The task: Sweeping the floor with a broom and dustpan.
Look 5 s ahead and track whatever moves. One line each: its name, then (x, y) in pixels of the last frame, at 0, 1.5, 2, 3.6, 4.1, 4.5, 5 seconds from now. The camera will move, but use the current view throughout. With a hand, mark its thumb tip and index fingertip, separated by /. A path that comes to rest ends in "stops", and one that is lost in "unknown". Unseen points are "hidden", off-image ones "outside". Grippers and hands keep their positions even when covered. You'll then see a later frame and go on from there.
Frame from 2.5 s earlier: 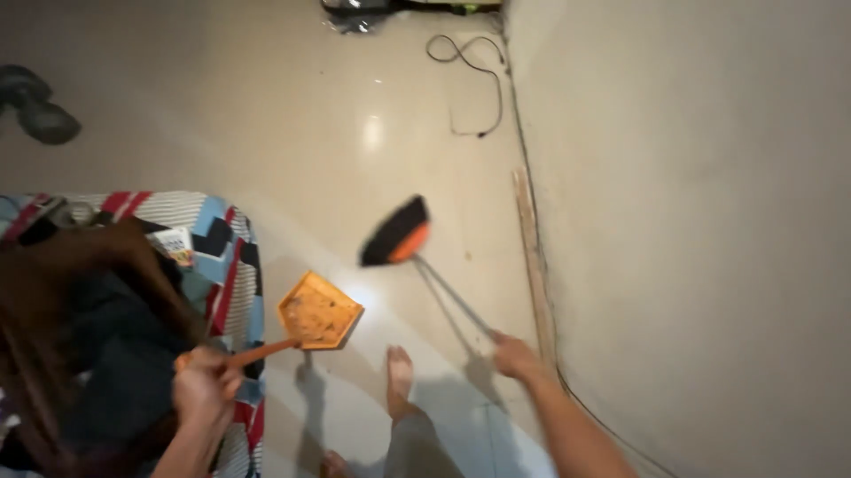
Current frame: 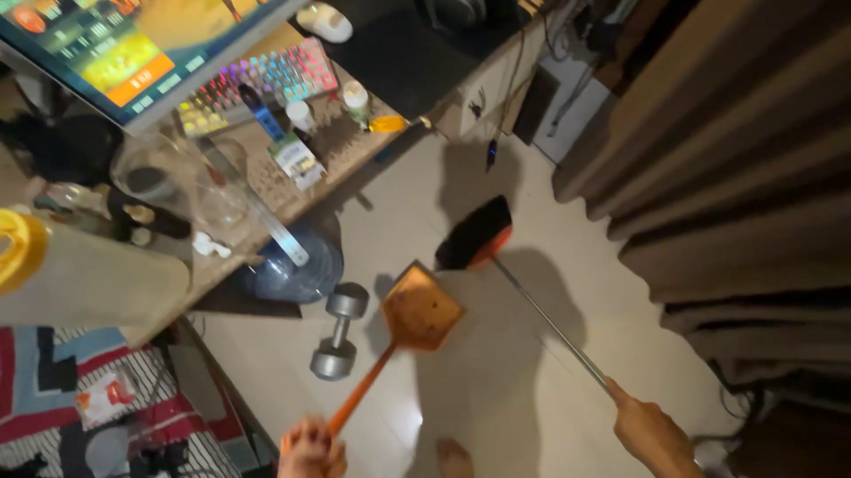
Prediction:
black and orange broom with metal handle: (487, 246) (508, 204) (474, 205) (702, 388) (612, 319) (640, 301) (612, 394)
orange long-handled dustpan: (420, 309) (481, 310) (478, 340) (465, 444) (443, 417) (469, 443) outside
left hand: (321, 436)/(308, 432) (356, 288)/(389, 307) (363, 299)/(382, 324) (311, 448)/(327, 457) (283, 418)/(300, 427) unknown
right hand: (624, 406)/(607, 379) (606, 407)/(605, 361) (533, 313)/(529, 320) (598, 405)/(596, 400) (573, 455)/(582, 430) (601, 416)/(598, 402) outside

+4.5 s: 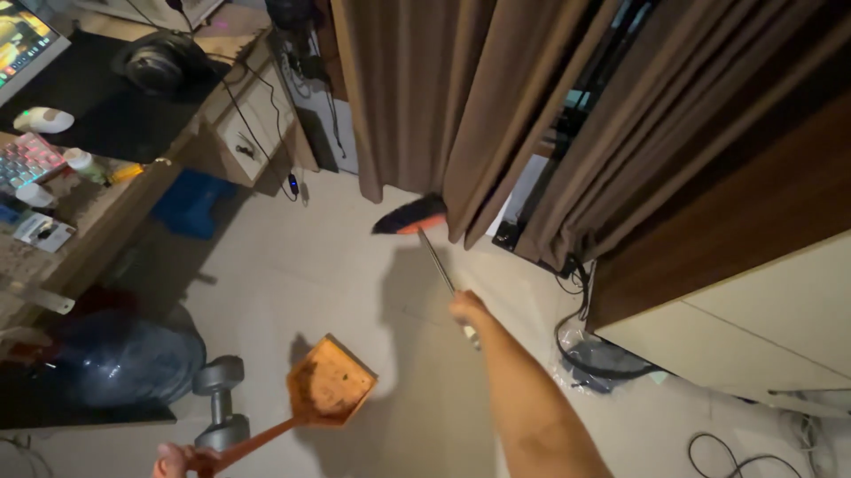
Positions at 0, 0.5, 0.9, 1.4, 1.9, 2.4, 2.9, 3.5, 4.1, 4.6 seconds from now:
black and orange broom with metal handle: (419, 223) (437, 300) (293, 283) (289, 262) (432, 312) (386, 400) (275, 389) (480, 443) outside outside
orange long-handled dustpan: (326, 390) (352, 389) (341, 390) (319, 411) (293, 456) outside outside outside outside outside
right hand: (437, 321)/(437, 314) (498, 434)/(492, 422) (428, 398)/(415, 373) (378, 320)/(383, 324) (536, 460)/(532, 424) outside (394, 438)/(411, 444) outside outside outside

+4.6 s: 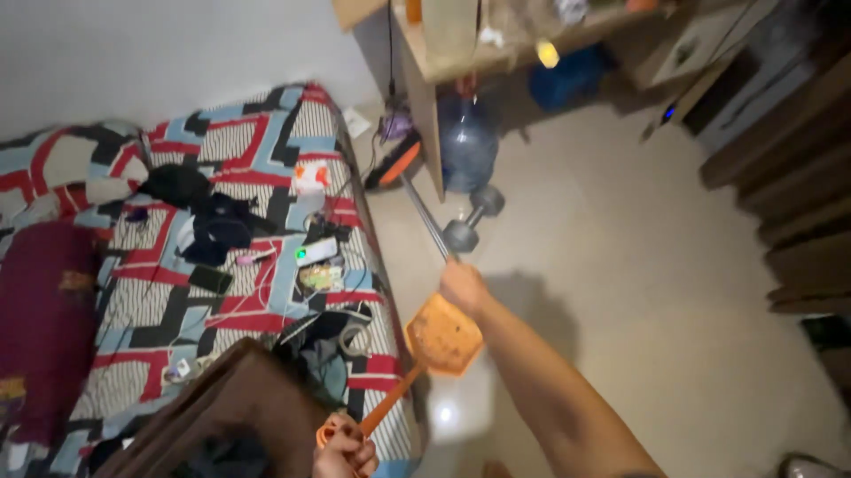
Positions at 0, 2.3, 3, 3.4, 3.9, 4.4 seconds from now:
black and orange broom with metal handle: (399, 165) (562, 221) outside outside (801, 442) outside
orange long-handled dustpan: (443, 337) (473, 388) outside outside outside outside
left hand: (352, 438)/(341, 431) outside outside outside outside outside
right hand: (446, 283)/(451, 269) (575, 356)/(586, 351) outside outside outside outside

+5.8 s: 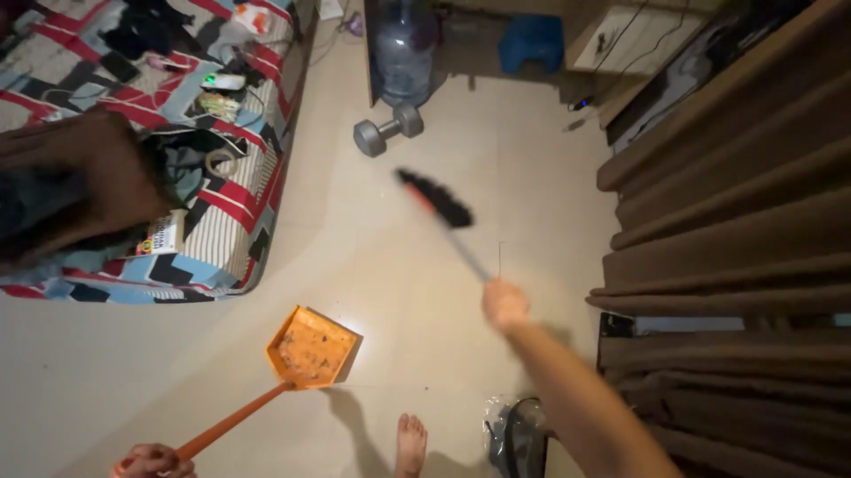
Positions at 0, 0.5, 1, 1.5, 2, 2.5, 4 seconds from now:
black and orange broom with metal handle: (427, 202) (218, 414) (216, 405) outside outside outside outside
orange long-handled dustpan: hidden (202, 471) outside outside outside outside outside
right hand: (492, 295)/(494, 300) outside outside outside outside outside outside

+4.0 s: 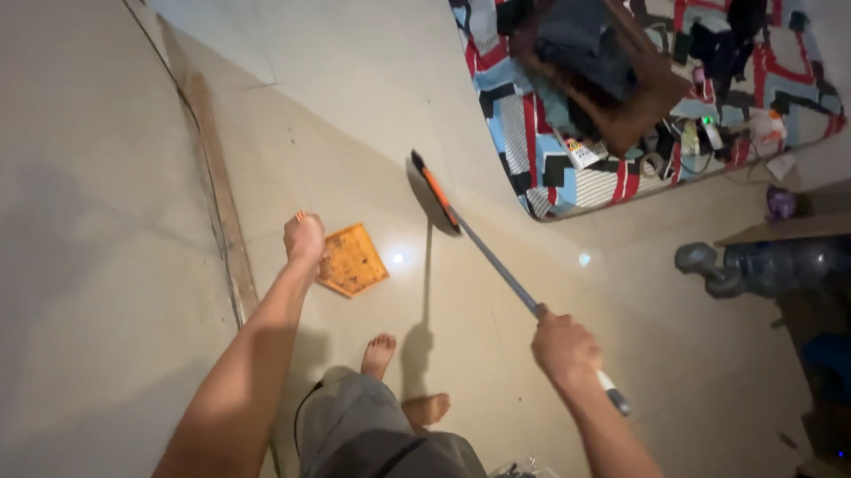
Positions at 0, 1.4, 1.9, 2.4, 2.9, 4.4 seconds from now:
black and orange broom with metal handle: (436, 193) (292, 222) (326, 25) (291, 182) (429, 304) (407, 355)
orange long-handled dustpan: (351, 260) (312, 278) (319, 252) (374, 303) (446, 364) (453, 373)
left hand: (314, 223)/(318, 226) (253, 235)/(261, 237) (265, 292)/(272, 295) (388, 388)/(393, 382) (450, 433)/(459, 427) (426, 433)/(430, 422)
right hand: (544, 312)/(551, 319) (484, 232)/(478, 224) (462, 5)/(465, 6) (391, 122)/(395, 121) (498, 175)/(486, 178) (484, 187)/(469, 191)

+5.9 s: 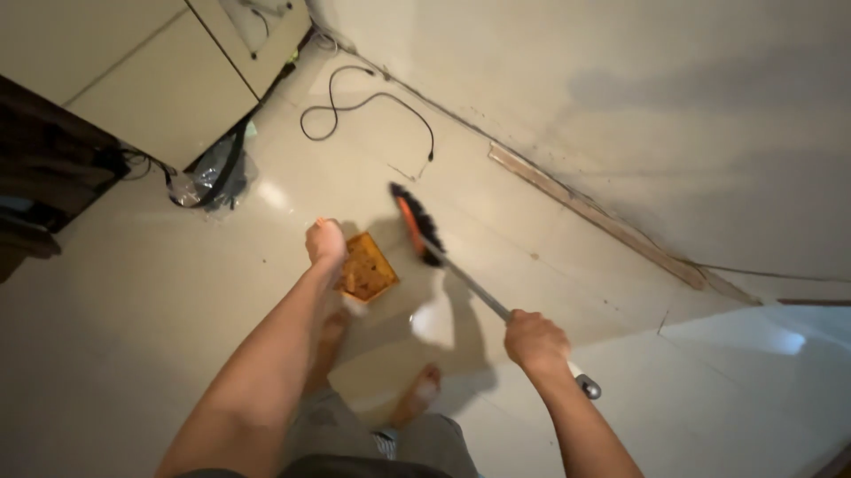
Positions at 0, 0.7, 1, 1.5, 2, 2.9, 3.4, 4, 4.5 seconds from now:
black and orange broom with metal handle: (414, 227) (406, 189) (336, 277) (298, 245) (297, 186) (128, 283) (102, 373) (94, 316) (49, 440)
orange long-handled dustpan: (364, 270) (345, 298) (332, 312) (295, 321) (184, 335) (184, 350) (162, 390) (144, 417) (153, 427)
left hand: (323, 219)/(339, 232) (257, 272)/(274, 281) (270, 276)/(285, 277) (177, 322)/(197, 329) (89, 339)/(109, 344) (82, 363)/(96, 373) (71, 384)/(87, 384) (38, 435)/(51, 432) (23, 463)/(50, 457)
right hand: (512, 323)/(518, 328) (519, 277)/(531, 295) (480, 336)/(482, 331) (492, 295)/(488, 286) (399, 227)/(410, 228) (306, 298)/(315, 293) (270, 348)/(286, 343) (255, 311)/(288, 310) (237, 382)/(252, 376)

